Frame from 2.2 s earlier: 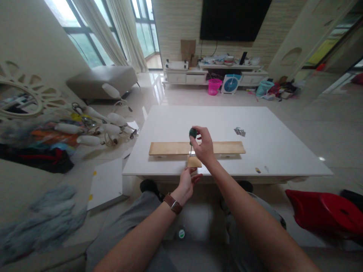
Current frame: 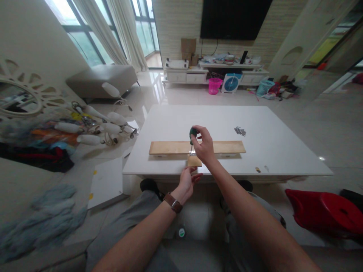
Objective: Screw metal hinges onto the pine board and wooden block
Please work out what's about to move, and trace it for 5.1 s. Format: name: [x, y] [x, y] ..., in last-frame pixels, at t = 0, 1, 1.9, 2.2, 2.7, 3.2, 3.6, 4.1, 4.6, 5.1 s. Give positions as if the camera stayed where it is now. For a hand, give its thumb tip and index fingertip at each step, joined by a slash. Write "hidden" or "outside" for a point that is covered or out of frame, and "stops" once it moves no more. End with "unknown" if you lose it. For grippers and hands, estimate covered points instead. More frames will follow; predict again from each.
green-handled screwdriver: [192, 140] [192, 140] [187, 163] [187, 164] [186, 166] [195, 161] [204, 143] [201, 141] [198, 141] [196, 141]
right hand: [192, 136]/[191, 128] [192, 136]/[191, 129] [190, 145]/[188, 142] [191, 154]/[189, 152] [192, 159]/[191, 157] [192, 158]/[190, 152] [201, 137]/[206, 132] [199, 136]/[204, 130] [196, 136]/[200, 129] [193, 137]/[197, 130]

